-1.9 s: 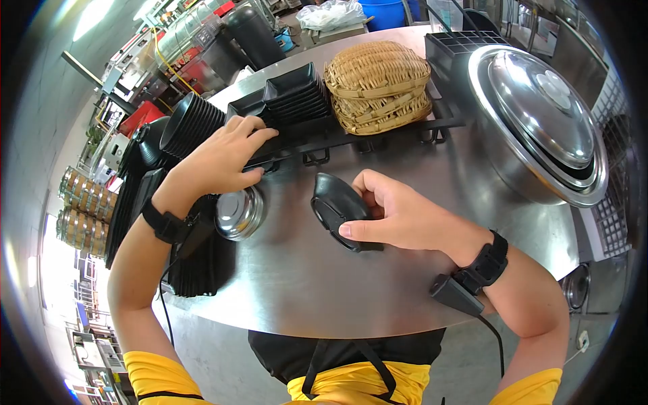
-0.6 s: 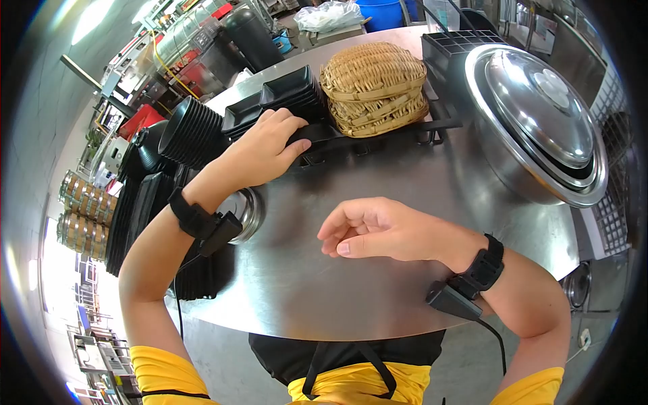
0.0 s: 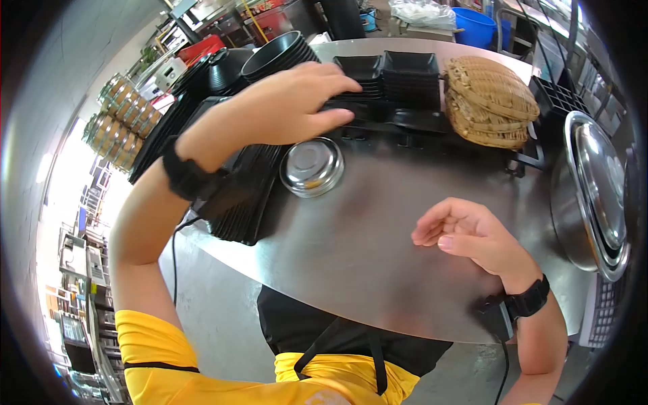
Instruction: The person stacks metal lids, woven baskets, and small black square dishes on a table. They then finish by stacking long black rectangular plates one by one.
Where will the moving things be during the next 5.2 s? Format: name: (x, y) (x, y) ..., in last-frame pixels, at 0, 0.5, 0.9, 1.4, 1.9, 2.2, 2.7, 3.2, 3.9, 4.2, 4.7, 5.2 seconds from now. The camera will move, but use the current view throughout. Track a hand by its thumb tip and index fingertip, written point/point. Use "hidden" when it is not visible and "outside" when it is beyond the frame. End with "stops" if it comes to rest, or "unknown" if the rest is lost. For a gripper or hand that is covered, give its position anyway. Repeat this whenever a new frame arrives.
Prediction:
long black rectangular plate: (231, 187) (231, 187) (225, 175) (262, 165) (401, 218) (396, 220) (395, 218) (395, 218) (395, 218) hidden hidden hidden
long black rectangular plate: hidden hidden hidden (240, 173) (240, 173) (240, 173) (240, 173) (234, 159) (400, 214) (405, 217) (347, 270) (347, 270)
left hand: (342, 117)/(351, 88) (239, 218)/(227, 164) (235, 201)/(224, 161) (235, 221)/(250, 150) (378, 237)/(398, 192) (360, 239)/(374, 185) (243, 178)/(232, 135) (237, 185)/(225, 137) (366, 217)/(378, 165) (371, 239)/(377, 171) (371, 232)/(379, 187) (375, 246)/(385, 212)
right hand: (438, 243)/(421, 223) (441, 242)/(423, 223) (441, 243)/(424, 224) (445, 228)/(428, 187) (446, 209)/(442, 174) (442, 214)/(437, 184) (441, 216)/(437, 189) (442, 214)/(438, 189) (440, 211)/(433, 183) (437, 217)/(438, 184) (440, 221)/(438, 188) (253, 206)/(252, 182)

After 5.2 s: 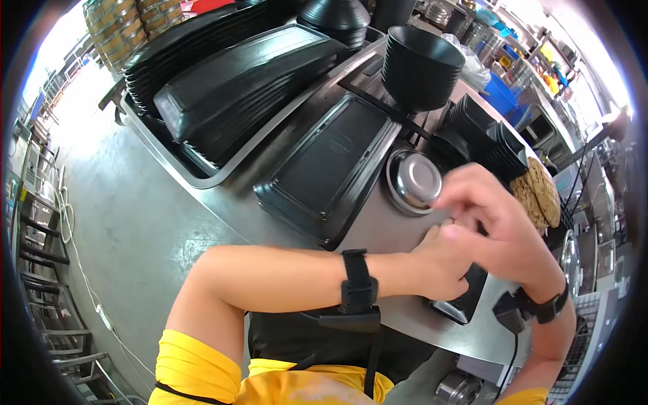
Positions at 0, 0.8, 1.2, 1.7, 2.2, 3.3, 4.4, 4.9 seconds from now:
long black rectangular plate: (326, 162) (312, 167) (355, 155) (520, 192) (469, 251) (451, 259) (451, 259) hidden
long black rectangular plate: hidden hidden hidden (330, 154) (330, 154) (330, 154) (449, 224) (443, 251)
left hand: (458, 281)/(470, 255) (460, 280)/(461, 270) (459, 284)/(478, 256) (476, 237)/(472, 202) (480, 216)/(475, 181) (478, 267)/(504, 225) (481, 222)/(476, 211) (448, 282)/(462, 219)
right hand: (450, 236)/(442, 202) (330, 230)/(279, 155) (436, 133)/(377, 88) (569, 228)/(582, 187) (506, 272)/(516, 230) (499, 264)/(497, 232) (500, 266)/(495, 238) (499, 265)/(498, 232)

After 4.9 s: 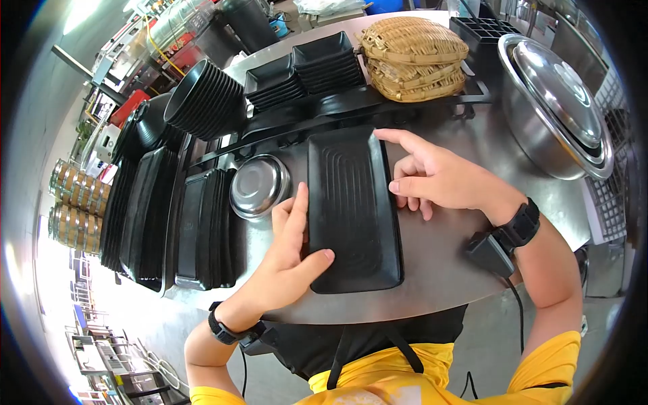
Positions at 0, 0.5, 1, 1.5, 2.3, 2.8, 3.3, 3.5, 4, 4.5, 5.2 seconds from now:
long black rectangular plate: (197, 225) (197, 225) (193, 227) (268, 215) (355, 210) stops
long black rectangular plate: hidden hidden hidden (197, 226) (197, 226) (201, 223) (190, 232) (195, 230) (194, 233) (180, 237) (224, 208)
left hand: (328, 256)/(302, 184) (240, 262)/(223, 213) (202, 254)/(180, 223) (211, 235)/(271, 195) (323, 262)/(309, 195) (209, 251)/(186, 221) (182, 247)/(159, 217) (190, 246)/(171, 217) (200, 299)/(176, 256) (175, 294)/(180, 271) (174, 266)/(171, 270)
right hand: (394, 186)/(380, 143) (382, 192)/(385, 137) (382, 196)/(386, 141) (382, 179)/(385, 138) (383, 182)/(391, 135) (382, 184)/(384, 136) (384, 179)/(383, 134) (385, 180)/(382, 134) (386, 179)/(385, 134) stops

